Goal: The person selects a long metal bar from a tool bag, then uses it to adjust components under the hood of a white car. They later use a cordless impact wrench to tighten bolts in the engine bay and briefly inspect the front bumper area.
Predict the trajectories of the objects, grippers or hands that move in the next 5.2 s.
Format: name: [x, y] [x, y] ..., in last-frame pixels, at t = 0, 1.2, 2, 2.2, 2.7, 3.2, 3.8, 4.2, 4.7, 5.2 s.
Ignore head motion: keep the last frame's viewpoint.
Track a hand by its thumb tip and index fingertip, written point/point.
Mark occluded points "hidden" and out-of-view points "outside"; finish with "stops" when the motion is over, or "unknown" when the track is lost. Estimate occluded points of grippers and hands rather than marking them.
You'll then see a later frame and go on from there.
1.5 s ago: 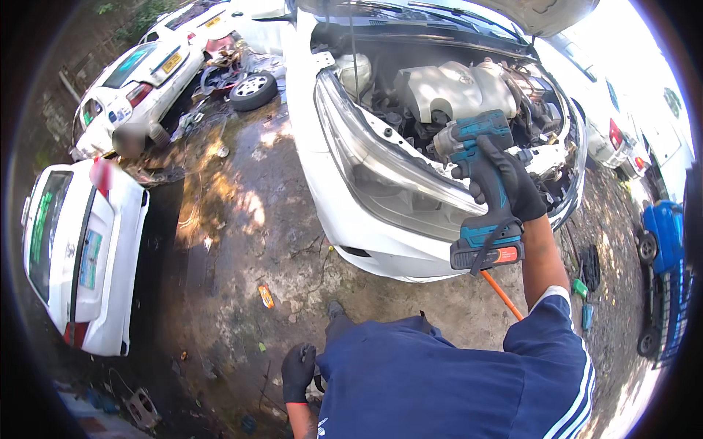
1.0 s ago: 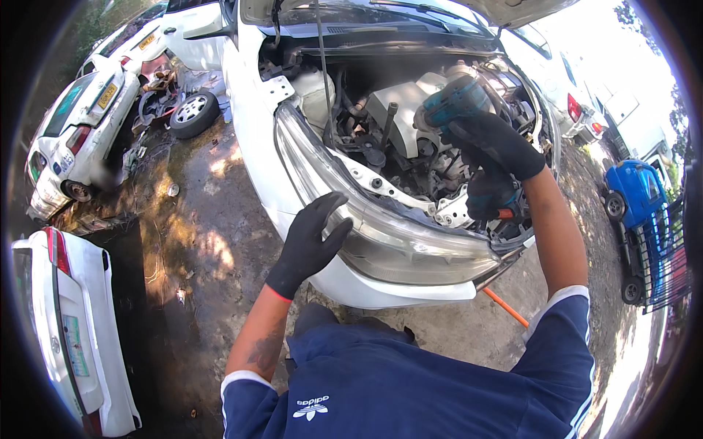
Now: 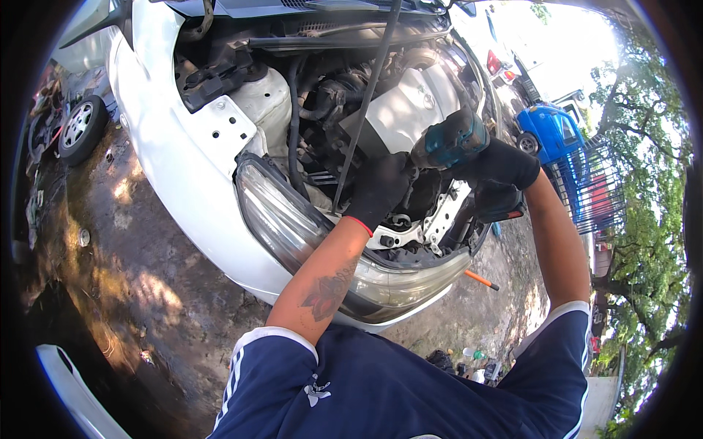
teal and black cordless impact wrench: [470, 157] [456, 166] [463, 162] [458, 167] [457, 177] [436, 143] [439, 148] [438, 150] [446, 143] [444, 137]
long metal socket extension bar: [402, 178] hidden hidden [422, 174] [426, 165] hidden hidden hidden hidden hidden
left hand: [411, 168]/[407, 165] [462, 105]/[475, 91] [453, 165]/[467, 119] [306, 296]/[356, 269] [352, 189]/[356, 182] [341, 195]/[345, 194] [358, 190]/[363, 190] stops
right hand: [452, 171]/[444, 154] [436, 170]/[431, 163] [440, 175]/[434, 164] [443, 180]/[434, 163] [440, 198]/[435, 160] [444, 183]/[436, 155] [448, 179]/[441, 158] [451, 179]/[442, 166] [454, 174]/[448, 158] [458, 166]/[451, 151]

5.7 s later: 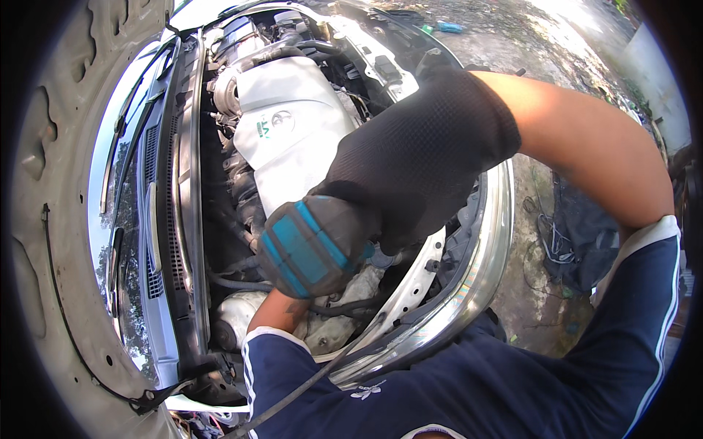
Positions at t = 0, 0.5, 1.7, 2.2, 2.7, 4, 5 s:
teal and black cordless impact wrench: [330, 236] [529, 137] [557, 183] [451, 202] [356, 156] [228, 137] [227, 138]
long metal socket extension bar: hidden [403, 218] [390, 239] [346, 268] [313, 261] [276, 230] [278, 230]
left hand: [372, 251]/[369, 241] [362, 260]/[364, 247] [185, 292]/[176, 287] [357, 280]/[351, 273] [342, 276]/[341, 270] [298, 234]/[290, 224] [314, 258]/[293, 276]
right hand: [403, 254]/[361, 228] [527, 150]/[503, 120] [548, 221]/[533, 200] [449, 235]/[405, 198] [353, 196]/[300, 152] [268, 156]/[240, 130] [272, 154]/[261, 128]

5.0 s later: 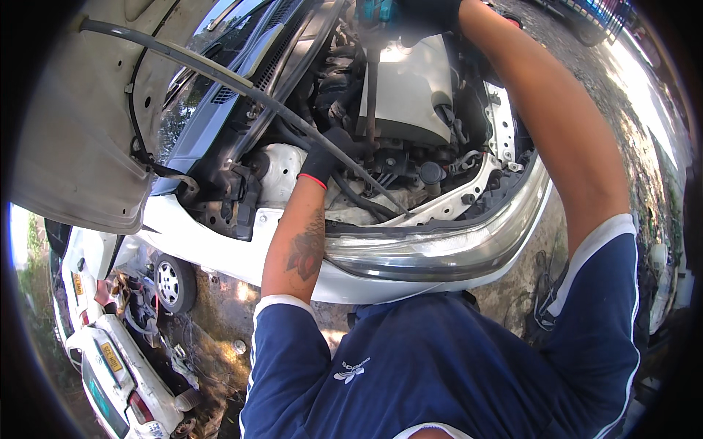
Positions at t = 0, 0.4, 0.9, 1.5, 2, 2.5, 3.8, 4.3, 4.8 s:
teal and black cordless impact wrench: [390, 15] [393, 14] [403, 9] [482, 11] [403, 54] [370, 80] [335, 79] [346, 80] [387, 95]
long metal socket extension bar: [371, 101] [372, 109] [376, 105] [378, 86] [366, 116] hidden hidden hidden hidden
left hand: [375, 150]/[345, 159] [373, 186]/[357, 171] [372, 193]/[363, 175] [261, 117]/[252, 115] [372, 123]/[368, 101] [358, 130]/[355, 121] [342, 128]/[335, 122] [339, 151]/[335, 145] [335, 170]/[336, 163]
right hand: [415, 39]/[412, 25] [417, 42]/[417, 27] [425, 39]/[426, 12] [470, 28]/outside [404, 81]/[404, 49] [373, 90]/[371, 69] [337, 83]/[334, 74] [353, 84]/[349, 70] [388, 111]/[392, 83]

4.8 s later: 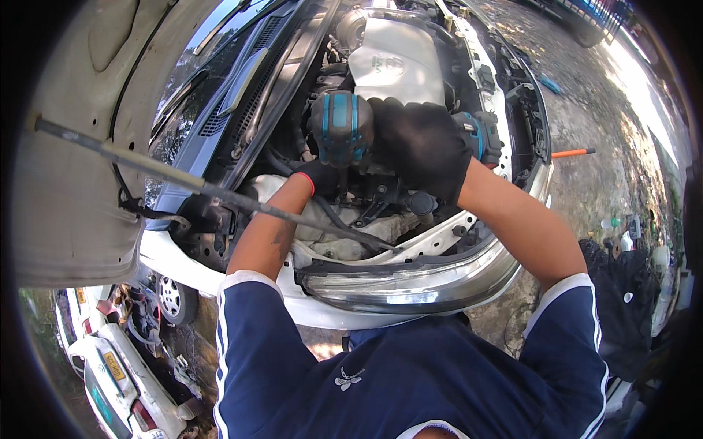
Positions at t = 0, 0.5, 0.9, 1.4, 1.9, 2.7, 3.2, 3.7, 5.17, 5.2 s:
teal and black cordless impact wrench: [373, 132] [393, 131] [394, 135] [393, 138] [395, 111] [589, 194] [608, 217] [639, 336] [442, 399] [438, 396]
long metal socket extension bar: hidden hidden hidden [361, 178] [357, 165] [449, 170] [459, 170] [521, 240] [389, 330] [393, 325]
left hand: [330, 194]/[332, 186] [344, 200]/[343, 192] [346, 201]/[344, 193] [346, 198]/[343, 190] [343, 199]/[341, 189] [330, 187]/[324, 184] [203, 160]/[190, 161] [396, 306]/[377, 287] [383, 337]/[375, 335] [387, 332]/[379, 329]
right hand: [374, 149]/[378, 119] [408, 141]/[404, 113] [409, 137]/[403, 111] [398, 153]/[396, 112] [401, 126]/[405, 100] [561, 203]/[588, 165] [590, 212]/[620, 186] [638, 313]/[665, 304] [438, 396]/[443, 396] [434, 393]/[439, 394]

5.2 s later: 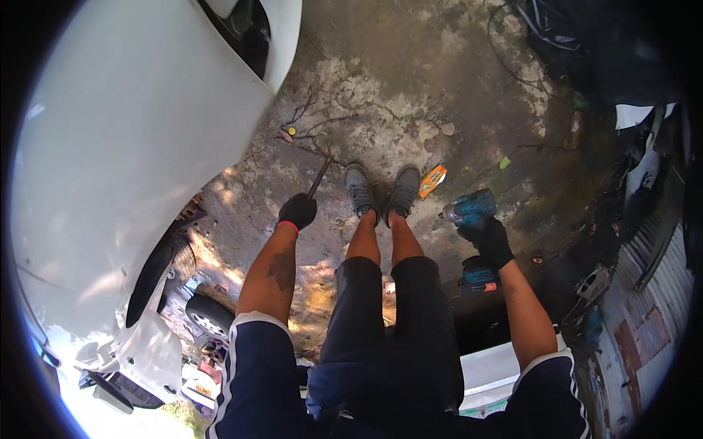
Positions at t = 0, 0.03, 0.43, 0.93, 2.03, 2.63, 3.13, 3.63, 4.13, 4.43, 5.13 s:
teal and black cordless impact wrench: [476, 230] [467, 226] [413, 158] [375, 137] [353, 133] [353, 133] [353, 133] [353, 133] hidden hidden hidden
long metal socket extension bar: [315, 184] [317, 172] [309, 105] [309, 105] [309, 105] [309, 105] [309, 105] [309, 105] hidden hidden hidden
left hand: [314, 201]/[306, 206] [314, 190]/[307, 193] [390, 168]/[386, 127] [366, 142]/[376, 125] [316, 271]/[311, 268] [321, 270]/[309, 258] unknown
right hand: [462, 231]/[474, 223] [455, 228]/[467, 221] [403, 167]/[410, 158] [395, 172]/[402, 152] [345, 228]/[349, 212] [434, 258]/[438, 253] [530, 296]/[527, 294] [592, 186]/[585, 164] unknown

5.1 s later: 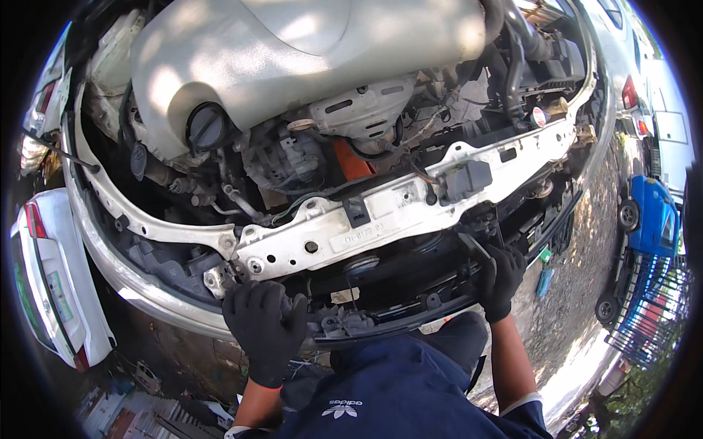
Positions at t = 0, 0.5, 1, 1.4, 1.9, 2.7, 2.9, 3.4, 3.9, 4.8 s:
orange floor jack handle: [444, 314] [444, 314] [444, 314] [444, 314] [435, 312] [418, 290] [427, 301] [414, 290] stops
left hand: [301, 299]/[278, 291] [287, 303]/[268, 286] [278, 297]/[267, 284] [444, 291]/[467, 264] [476, 280]/[485, 259] [457, 284]/[471, 272] [457, 288]/[462, 274] stops
right hand: [488, 260]/[490, 248] [492, 262]/[492, 248] [485, 266]/[509, 251] [435, 324]/[450, 317] [444, 336]/[447, 333] [439, 339]/[444, 335] [444, 345]/[449, 340] [436, 334]/[440, 329] stops

